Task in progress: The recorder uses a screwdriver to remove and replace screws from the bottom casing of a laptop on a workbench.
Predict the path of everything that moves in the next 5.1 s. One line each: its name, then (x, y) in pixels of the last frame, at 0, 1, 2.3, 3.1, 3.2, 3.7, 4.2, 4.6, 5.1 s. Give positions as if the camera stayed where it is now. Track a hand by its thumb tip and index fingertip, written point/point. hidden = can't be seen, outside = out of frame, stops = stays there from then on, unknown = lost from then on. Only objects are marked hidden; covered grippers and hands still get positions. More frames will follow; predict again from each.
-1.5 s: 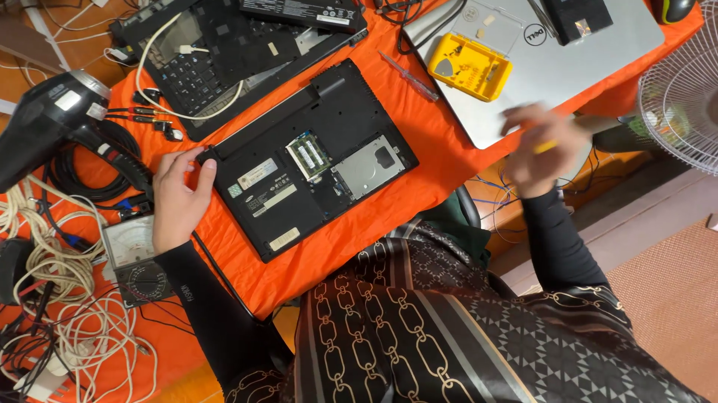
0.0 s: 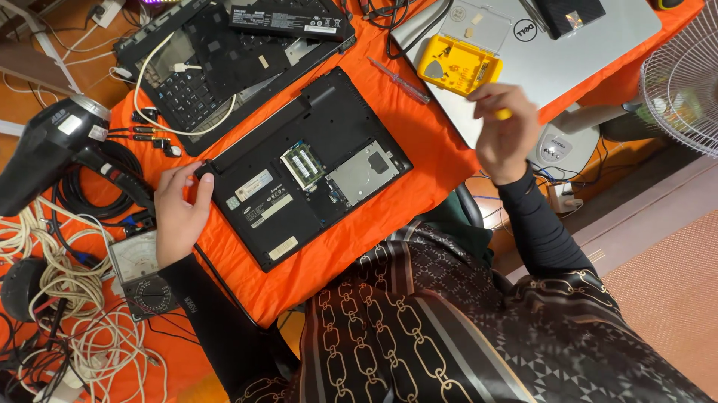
yellow and red screwdriver: (501, 113) (507, 33) (190, 154) (190, 152) (189, 154) (176, 143) (141, 71) (168, 48) (166, 50)
left hand: (211, 178)/(200, 164) (208, 178)/(197, 165) (223, 181)/(192, 175) (222, 184)/(191, 175) (222, 183)/(191, 174) (214, 184)/(189, 174) (200, 193)/(186, 189) (188, 187)/(184, 194) (187, 179)/(180, 188)
right hand: (490, 103)/(496, 102) (463, 66)/(454, 67) (195, 171)/(194, 158) (199, 170)/(194, 158) (203, 171)/(193, 159) (192, 170)/(185, 151) (143, 100)/(132, 85) (156, 73)/(151, 64) (142, 64)/(165, 62)

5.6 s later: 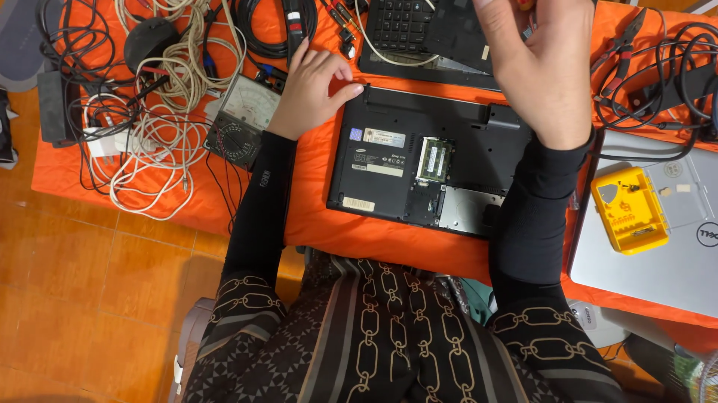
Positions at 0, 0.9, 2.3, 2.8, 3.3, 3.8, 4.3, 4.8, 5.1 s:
yellow and red screwdriver: (525, 4) outside outside outside outside outside outside stops
left hand: (362, 88)/(346, 86) (357, 80)/(346, 79) (352, 75)/(341, 77) (352, 74)/(340, 74) (351, 74)/(341, 70) (359, 106)/(358, 71) (361, 103)/(352, 77) stops
right hand: outside/(499, 9) outside outside outside outside outside outside outside outside

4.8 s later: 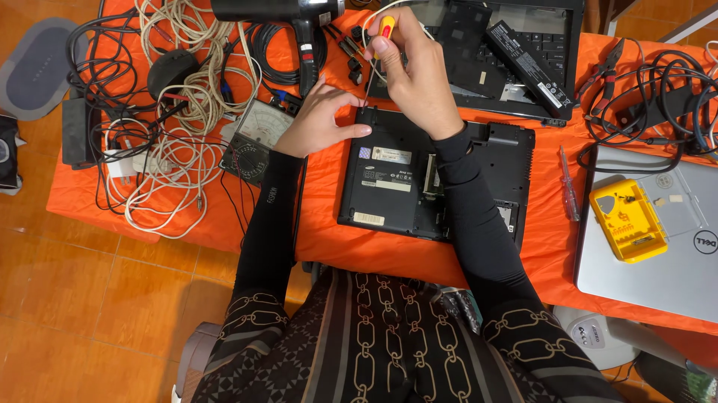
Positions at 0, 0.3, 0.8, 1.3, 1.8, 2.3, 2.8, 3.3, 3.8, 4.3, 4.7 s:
yellow and red screwdriver: (379, 45) (379, 44) (369, 54) (367, 65) (364, 60) (366, 60) (372, 59) stops
right hand: (374, 35)/(374, 30) (373, 35)/(374, 30) (351, 55)/(361, 13) (355, 55)/(348, 22) (353, 54)/(345, 19) (356, 51)/(351, 18) (363, 47)/(354, 13) (370, 45)/(358, 12) (362, 50)/(351, 21) stops

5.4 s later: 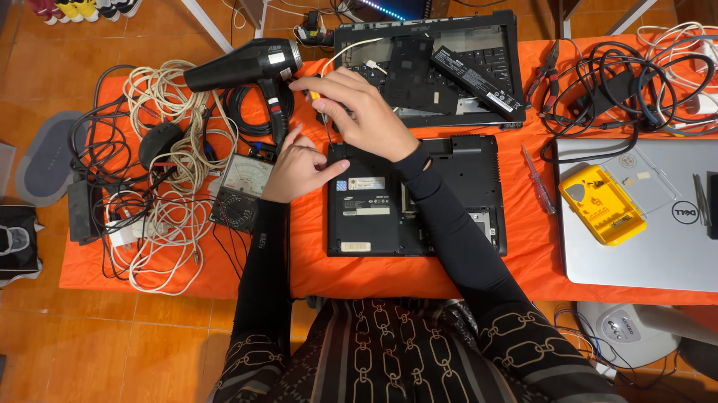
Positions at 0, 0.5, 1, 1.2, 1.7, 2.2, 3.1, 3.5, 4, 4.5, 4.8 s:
left hand: (345, 168)/(318, 175) (348, 166)/(333, 148) stops
right hand: (313, 103)/(295, 83) (317, 101)/(300, 72) (316, 113)/(304, 87) (324, 113)/(308, 92) (324, 112)/(306, 94) (317, 115)/(309, 95) (317, 116)/(301, 97) (317, 111)/(302, 92) (318, 111)/(302, 91) (314, 115)/(302, 98) (316, 113)/(297, 93)

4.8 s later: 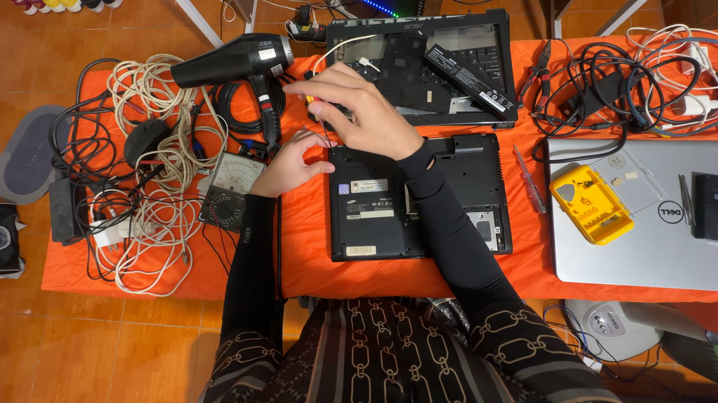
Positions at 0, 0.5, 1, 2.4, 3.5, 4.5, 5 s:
right hand: (310, 111)/(291, 89) (308, 111)/(293, 94) (308, 112)/(293, 93) (310, 115)/(296, 96) (319, 111)/(303, 93) (310, 123)/(304, 104) (321, 114)/(303, 94)

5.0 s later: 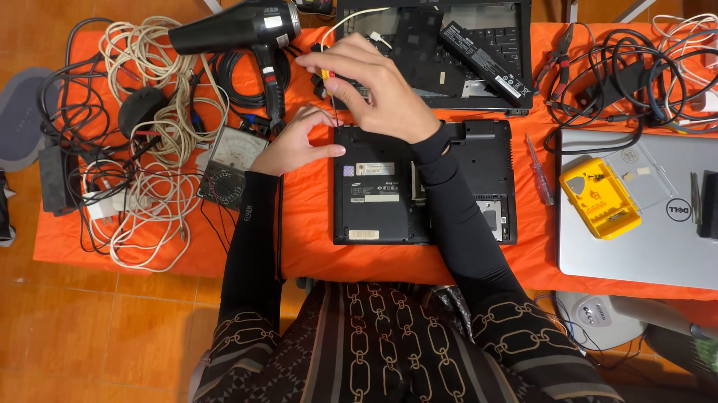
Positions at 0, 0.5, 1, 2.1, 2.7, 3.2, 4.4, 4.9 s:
yellow and red screwdriver: (329, 86) (329, 90) (344, 90) (342, 95) (340, 89) (318, 87) (351, 99) (352, 101)
left hand: (343, 154)/(335, 131) (341, 160)/(332, 138) (345, 161)/(333, 126) (343, 160)/(332, 132) (350, 168)/(345, 143) (349, 166)/(343, 144) (339, 170)/(329, 144) (340, 167)/(329, 143)
right hand: (327, 87)/(309, 64) (337, 84)/(332, 80) (358, 78)/(359, 79) (366, 97)/(349, 91) (331, 96)/(324, 86) (326, 94)/(308, 69) (355, 86)/(359, 91) (337, 100)/(336, 104)

